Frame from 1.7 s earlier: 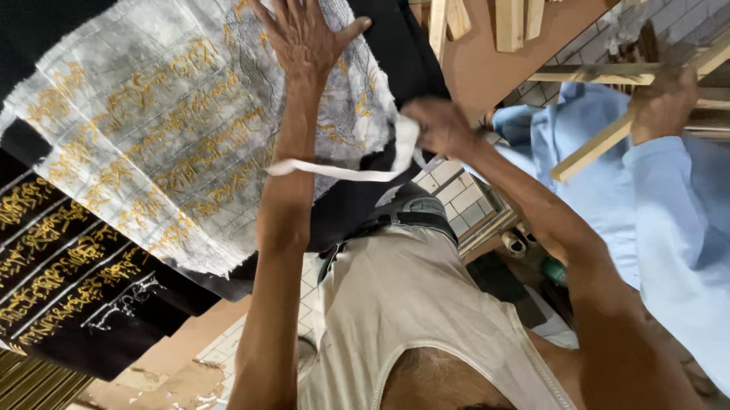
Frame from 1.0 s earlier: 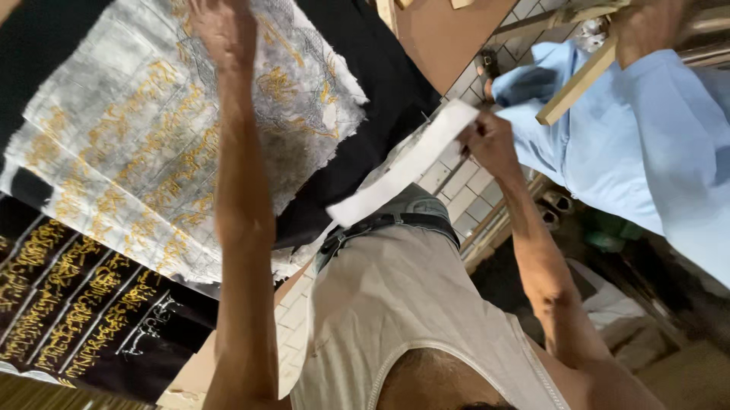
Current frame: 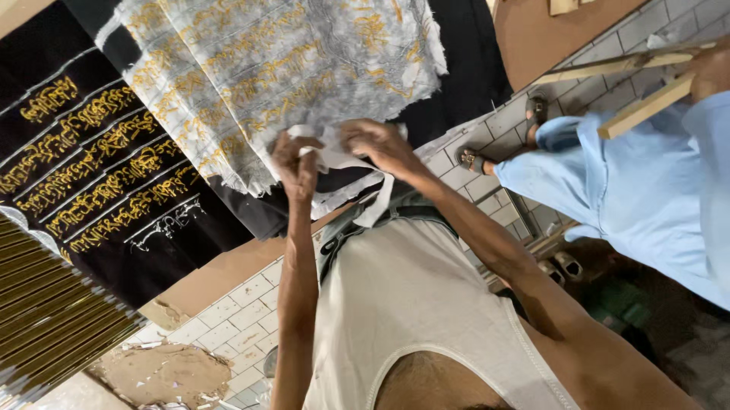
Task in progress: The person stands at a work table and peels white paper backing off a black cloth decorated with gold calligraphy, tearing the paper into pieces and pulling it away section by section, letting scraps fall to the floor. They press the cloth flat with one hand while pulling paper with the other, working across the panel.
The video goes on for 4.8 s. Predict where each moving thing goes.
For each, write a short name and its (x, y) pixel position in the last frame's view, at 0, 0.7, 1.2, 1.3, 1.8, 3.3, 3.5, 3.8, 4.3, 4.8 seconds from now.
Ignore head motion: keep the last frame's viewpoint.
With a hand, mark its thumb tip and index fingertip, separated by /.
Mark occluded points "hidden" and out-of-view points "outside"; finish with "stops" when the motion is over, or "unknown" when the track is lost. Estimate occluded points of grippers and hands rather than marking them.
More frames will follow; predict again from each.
black calligraphy cloth with white paper backing: (285, 74) (296, 75) (304, 87) (313, 89) (315, 78) (283, 83) (282, 81) (282, 77) (285, 77) (280, 71)
long white paper strip: (340, 157) (323, 161) (355, 190) (359, 192) (315, 185) (286, 192) stops
small dark grey tool: hidden hidden (436, 85) (391, 111) (367, 105) hidden hidden hidden hidden hidden
left hand: (307, 150)/(311, 133) (291, 149)/(280, 153) (326, 196)/(327, 188) (330, 214)/(330, 207) (306, 198)/(291, 192) (292, 189)/(259, 176) stops
right hand: (356, 141)/(344, 124) (455, 95)/(473, 71) (420, 95)/(426, 74) (377, 123)/(378, 98) (369, 122)/(359, 102) (469, 17)/outside (470, 13)/outside (469, 8)/outside (465, 4)/outside outside

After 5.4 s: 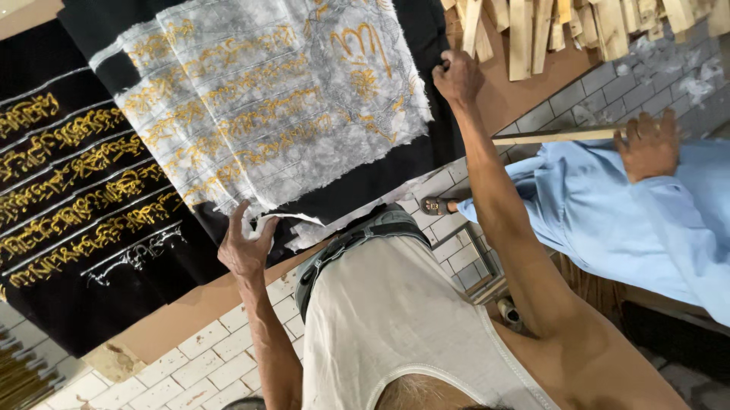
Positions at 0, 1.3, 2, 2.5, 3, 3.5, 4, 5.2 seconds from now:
black calligraphy cloth with white paper backing: (274, 108) (296, 82) (286, 87) stops
long white paper strip: (269, 216) (247, 164) (221, 74) outside outside outside outside outside
small dark grey tool: hidden hidden (342, 24) outside hidden hidden hidden hidden
left hand: (275, 218)/(244, 205) (240, 192)/(220, 176) (225, 118)/(223, 117) outside outside outside outside outside
right hand: (436, 63)/(444, 50) outside (335, 28)/(332, 12) outside (314, 5)/outside (315, 26)/(317, 14) outside (414, 9)/(403, 2)

